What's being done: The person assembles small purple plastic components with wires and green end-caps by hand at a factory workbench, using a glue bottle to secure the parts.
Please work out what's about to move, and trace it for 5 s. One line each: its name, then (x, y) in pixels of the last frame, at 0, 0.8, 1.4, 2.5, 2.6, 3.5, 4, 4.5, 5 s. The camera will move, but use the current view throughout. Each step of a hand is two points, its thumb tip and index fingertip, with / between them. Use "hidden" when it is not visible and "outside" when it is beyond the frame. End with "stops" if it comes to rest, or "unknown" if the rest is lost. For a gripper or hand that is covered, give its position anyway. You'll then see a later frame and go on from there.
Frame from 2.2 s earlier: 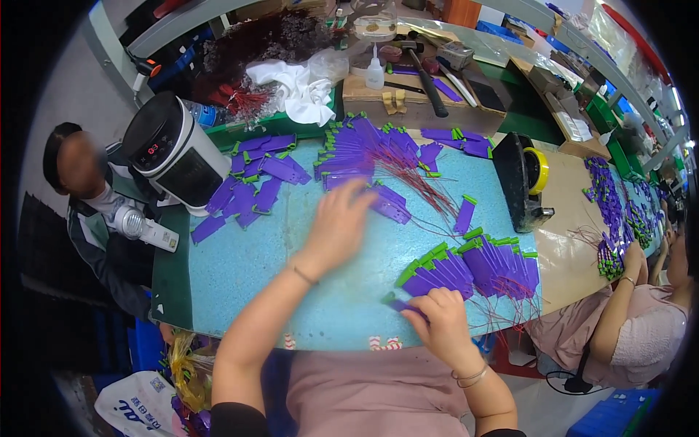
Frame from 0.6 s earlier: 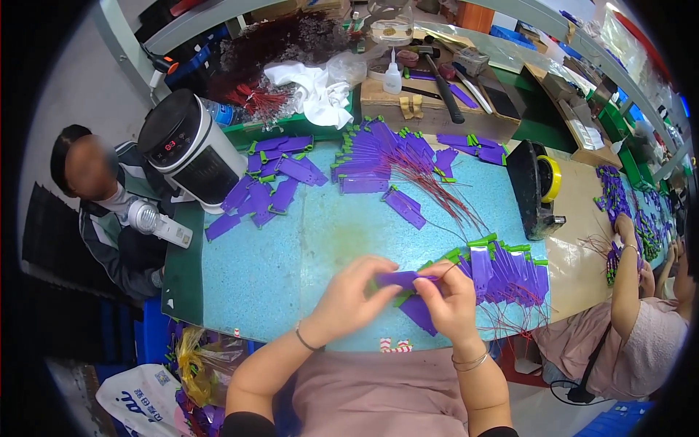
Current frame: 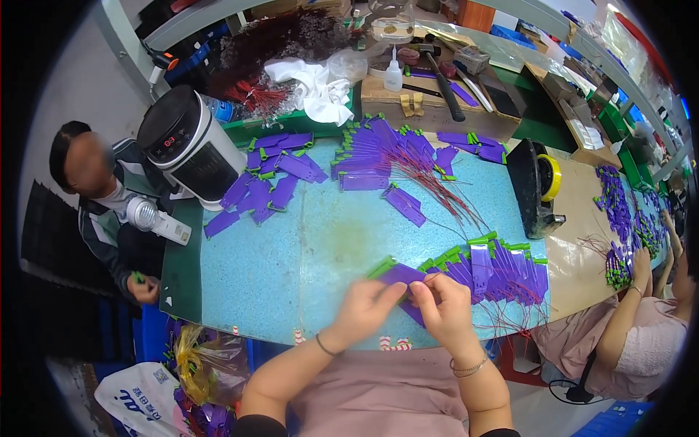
purple plate with red wire: (400, 275) (421, 291) (415, 310) (415, 310) (415, 310) (415, 310) (415, 310) (415, 310) hidden
purple cover plate with green cap: (398, 274) (420, 291) (415, 310) (415, 310) (415, 310) (415, 310) (415, 310) (415, 310) hidden
purple plate with red wire: (405, 205) (405, 205) (400, 229) (378, 255) (376, 254) (385, 269) (385, 283) (384, 282) (404, 297)
purple cover plate with green cap: hidden hidden (491, 153) (424, 186) (425, 194) (386, 265) (387, 283) (384, 280) (405, 297)
left hand: (398, 285)/(398, 288) (399, 297)/(404, 291) (375, 243)/(378, 221) (354, 258)/(362, 246) (351, 255)/(361, 244) (363, 267)/(364, 248) (391, 292)/(389, 281) (386, 280)/(388, 267) (389, 302)/(391, 294)
right hand: (414, 286)/(422, 286) (418, 301)/(426, 290) (486, 175)/(489, 158) (432, 195)/(427, 179) (432, 199)/(429, 179) (399, 272)/(417, 264) (406, 280)/(407, 276) (402, 297)/(406, 289) (406, 303)/(411, 293)

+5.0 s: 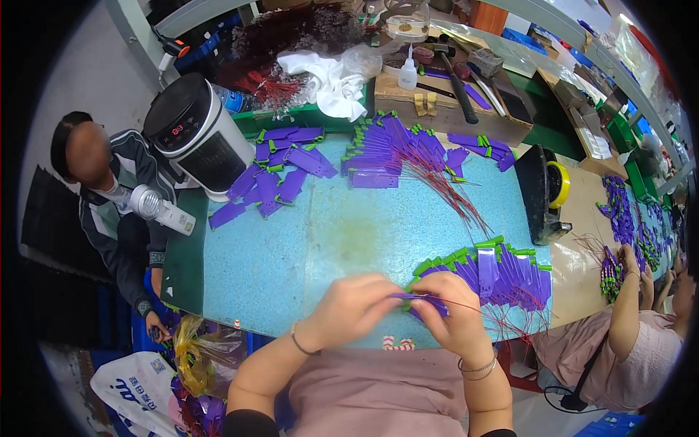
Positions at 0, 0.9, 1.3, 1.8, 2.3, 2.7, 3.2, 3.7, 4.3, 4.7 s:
purple plate with red wire: (413, 297) (401, 295) (415, 317) (421, 310) (432, 311) (432, 311) (432, 311) (432, 311) hidden hidden
purple cover plate with green cap: (413, 297) (401, 295) (415, 317) (421, 310) (432, 311) (432, 311) (432, 311) (432, 311) hidden hidden
purple plate with red wire: (374, 180) (374, 180) (374, 180) (374, 180) (371, 194) (374, 219) (406, 265) (413, 278) (415, 306) (411, 301)
purple cover plate with green cap: hidden (453, 160) (453, 160) (453, 160) (453, 160) (466, 170) (405, 264) (414, 279) (417, 306) (412, 302)
left hand: (394, 300)/(397, 293) (405, 309)/(408, 297) (407, 327)/(415, 316) (404, 315)/(408, 310) (353, 208)/(349, 181) (358, 230)/(357, 216) (377, 255)/(392, 246) (384, 281)/(385, 269) (404, 307)/(402, 298) (400, 313)/(400, 312)
right hand: (412, 303)/(418, 293) (421, 299)/(424, 300) (406, 321)/(410, 306) (427, 318)/(432, 311) (467, 218)/(465, 200) (483, 178)/(483, 167) (426, 279)/(420, 262) (425, 287)/(439, 272) (412, 312)/(419, 308) (418, 321)/(428, 310)

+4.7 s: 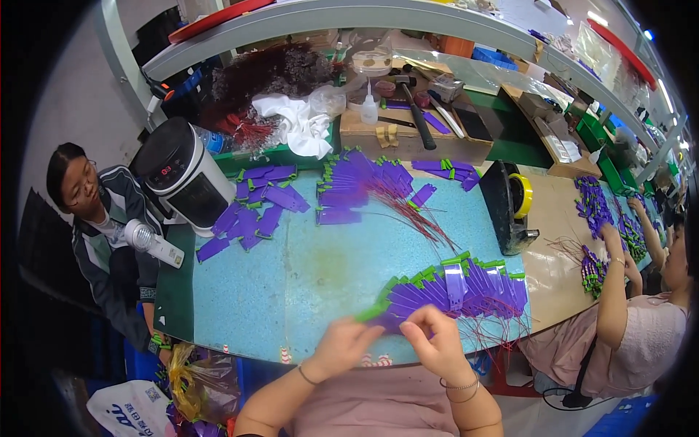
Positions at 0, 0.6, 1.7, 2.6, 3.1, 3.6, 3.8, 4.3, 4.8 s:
purple plate with red wire: (384, 319) (389, 340) (416, 317) hidden hidden hidden hidden hidden hidden
purple cover plate with green cap: (384, 319) (388, 341) (415, 318) hidden hidden hidden hidden hidden hidden
bunch of purple wired pieces with green caps: (417, 297) (417, 297) (417, 297) (419, 319) (414, 330) (416, 332) (417, 332) (410, 330) (407, 328)
left hand: (377, 332)/(378, 331) (390, 358)/(388, 364) (393, 321)/(397, 272) (404, 348)/(421, 289) (394, 353)/(419, 308) (393, 358)/(414, 309) (394, 359)/(412, 310) (395, 360)/(398, 308) (391, 359)/(387, 300)
right hand: (393, 337)/(403, 326) (386, 346)/(387, 338) (426, 327)/(435, 320) (409, 351)/(437, 293) (435, 312)/(444, 295) (435, 338)/(436, 317) (438, 337)/(438, 315) (428, 322)/(431, 307) (417, 341)/(428, 306)

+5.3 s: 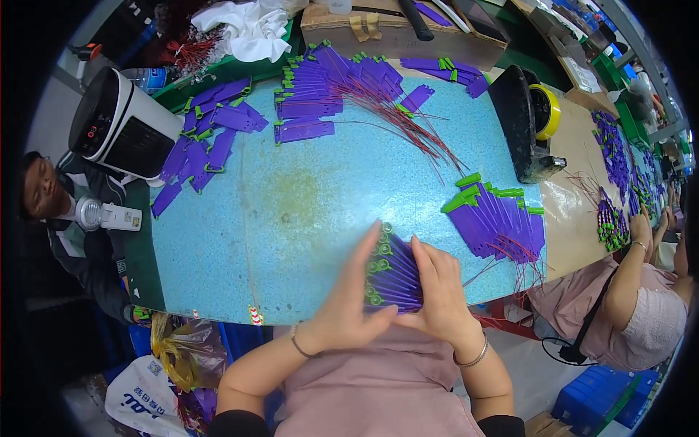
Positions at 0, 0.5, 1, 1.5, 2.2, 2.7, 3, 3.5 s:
bunch of purple wired pieces with green caps: (394, 273) (398, 278) (404, 296) (399, 274) (400, 244) (408, 228) stops
purple wired piece with green cap: hidden hidden (417, 259) (303, 220) (319, 234) (344, 281) (367, 276) (383, 307)
left hand: (393, 309)/(378, 232) (384, 287)/(380, 249) (400, 281)/(405, 265) (294, 213)/(299, 206) (309, 221)/(312, 212) (336, 282)/(326, 269) (341, 284)/(340, 281) (360, 315)/(358, 309)
right hand: (386, 311)/(414, 239) (386, 318)/(428, 235) (384, 320)/(432, 235) (387, 309)/(432, 235) (388, 282)/(428, 212) (370, 290)/(365, 271) (362, 281)/(367, 269) (369, 316)/(372, 300)

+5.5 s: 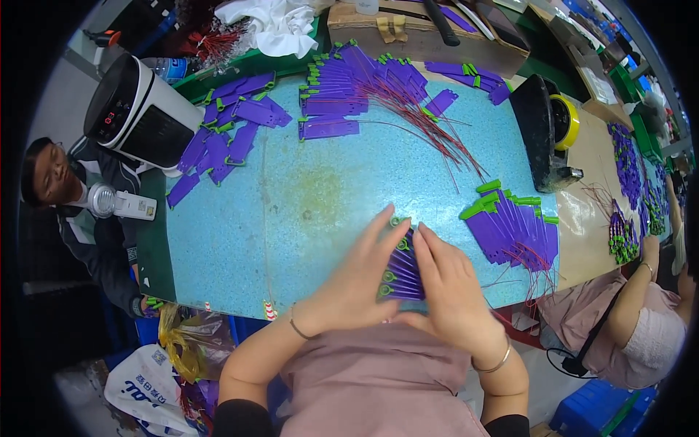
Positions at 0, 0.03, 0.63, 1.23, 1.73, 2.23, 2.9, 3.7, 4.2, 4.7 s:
bunch of purple wired pieces with green caps: (402, 267) (401, 267) (430, 319) (389, 288) (388, 283) (383, 281) (379, 276) stops
left hand: (398, 299)/(405, 222) (401, 300)/(408, 222) (416, 341)/(421, 250) (382, 316)/(379, 260) (388, 316)/(380, 257) (391, 313)/(379, 258) (386, 316)/(375, 257) (387, 313)/(375, 256) (388, 311)/(369, 251) (392, 309)/(374, 255)
right hand: (404, 300)/(421, 231) (403, 301)/(417, 231) (416, 313)/(437, 261) (408, 333)/(444, 239) (400, 320)/(428, 245) (395, 310)/(416, 250) (393, 311)/(411, 251) (415, 305)/(429, 282) (411, 301)/(416, 280) (391, 299)/(400, 292)

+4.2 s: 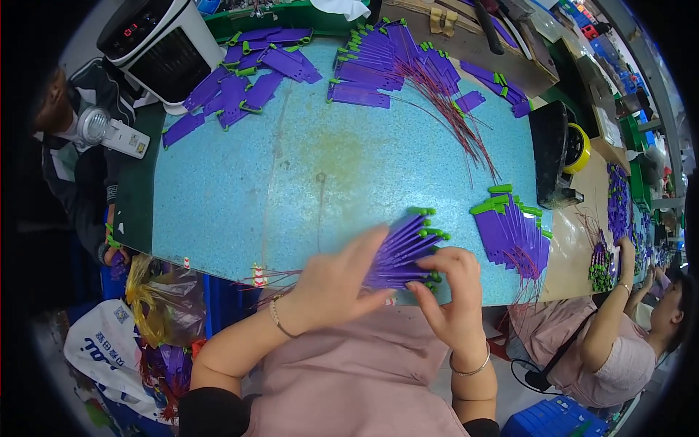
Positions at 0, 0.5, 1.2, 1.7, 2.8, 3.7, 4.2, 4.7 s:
left hand: (385, 293)/(380, 227) (390, 291)/(385, 232) (396, 290)/(388, 235) (392, 299)/(386, 235) (385, 293)/(386, 235) (393, 294)/(391, 237) (388, 300)/(388, 237) (395, 295)/(397, 234)
right hand: (412, 286)/(424, 264) (394, 280)/(408, 273) (423, 283)/(446, 257) (416, 296)/(439, 285) (403, 299)/(409, 293) (406, 296)/(415, 288) (414, 300)/(431, 285) (411, 291)/(455, 246)

